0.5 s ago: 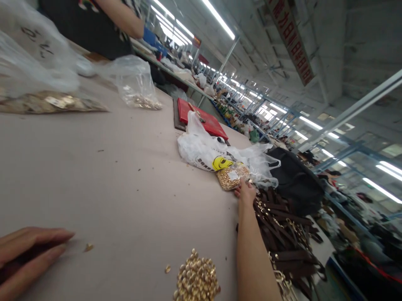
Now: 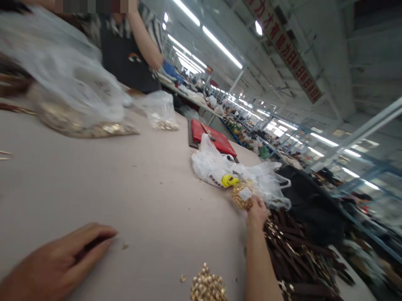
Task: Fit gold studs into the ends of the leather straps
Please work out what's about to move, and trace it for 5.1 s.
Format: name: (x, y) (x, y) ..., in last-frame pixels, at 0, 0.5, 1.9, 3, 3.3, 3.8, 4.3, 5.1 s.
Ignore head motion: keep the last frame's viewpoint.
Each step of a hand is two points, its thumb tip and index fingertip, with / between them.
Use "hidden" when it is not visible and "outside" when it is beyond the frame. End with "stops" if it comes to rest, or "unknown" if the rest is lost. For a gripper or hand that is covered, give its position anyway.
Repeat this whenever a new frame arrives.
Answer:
clear bag of gold studs: (228, 200) (167, 217) outside (68, 254) (83, 250) (89, 249) (90, 250) (79, 249)

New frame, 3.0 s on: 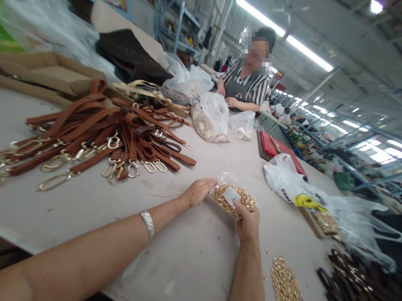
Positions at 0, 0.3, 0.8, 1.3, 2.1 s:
right hand: (234, 201)/(238, 191) (236, 202)/(241, 191) (237, 205)/(242, 195) (238, 205)/(244, 195) (245, 204)/(248, 192)

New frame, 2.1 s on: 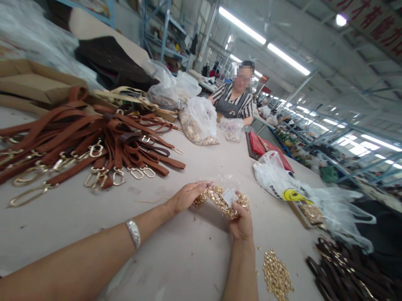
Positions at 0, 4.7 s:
left hand: (209, 184)/(214, 184) (87, 190)/(91, 187)
right hand: (234, 202)/(237, 191) (199, 214)/(202, 209)

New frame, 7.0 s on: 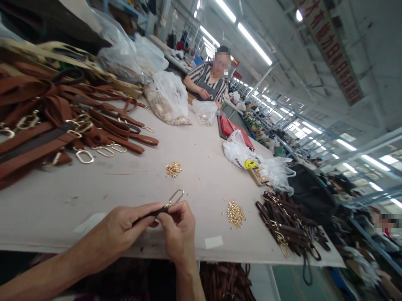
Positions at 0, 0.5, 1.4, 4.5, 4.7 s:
dark brown leather strap with gold clasp: (155, 213) (160, 203) (159, 206) hidden hidden
dark brown leather strap with gold clasp: (45, 139) (45, 139) (45, 139) (35, 141) (54, 138)
left hand: (157, 220)/(167, 210) (163, 201)/(164, 213) (161, 208)/(164, 211) (54, 144)/(38, 144) (67, 143)/(55, 140)
right hand: (160, 215)/(166, 215) (224, 214)/(219, 210) (168, 212)/(167, 211) unknown

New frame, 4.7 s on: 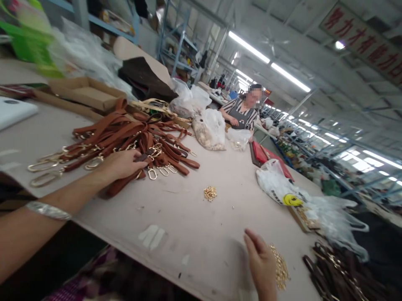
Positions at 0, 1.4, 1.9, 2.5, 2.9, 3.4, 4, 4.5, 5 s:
dark brown leather strap with gold clasp: (141, 158) (187, 228) (186, 239) (198, 250) (194, 239) (191, 237) (184, 231) (190, 237) (204, 247)
left hand: (147, 163)/(141, 159) (184, 242)/(198, 228) (184, 247)/(198, 234) (191, 256)/(203, 241) (191, 233)/(190, 249) (194, 241)/(195, 241) (186, 234)/(194, 234) (192, 241)/(199, 241) unknown
right hand: (250, 237)/(249, 234) (203, 232)/(204, 229) (199, 239)/(199, 238) (217, 242)/(219, 236) (266, 242)/(259, 235) (254, 231)/(252, 227) (198, 239)/(193, 239) (199, 240)/(212, 230) (198, 251)/(195, 243)

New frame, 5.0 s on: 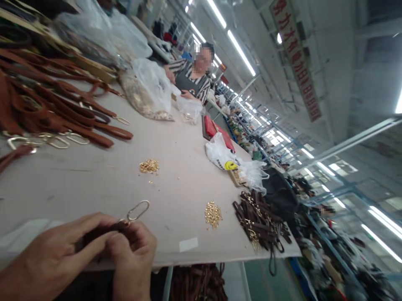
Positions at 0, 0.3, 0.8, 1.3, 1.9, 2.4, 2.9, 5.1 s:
dark brown leather strap with gold clasp: (113, 229) (138, 239) hidden hidden hidden hidden hidden hidden
reddish-brown leather strap with gold clasp: (13, 156) (13, 156) (21, 175) (30, 193) (48, 202) (46, 206) (74, 210) (98, 207)
right hand: (114, 235)/(113, 227) (154, 228)/(151, 228) (260, 203)/(258, 205) (177, 181)/(174, 179) (181, 177)/(180, 175) (174, 175)/(176, 179) (129, 202)/(136, 199) unknown

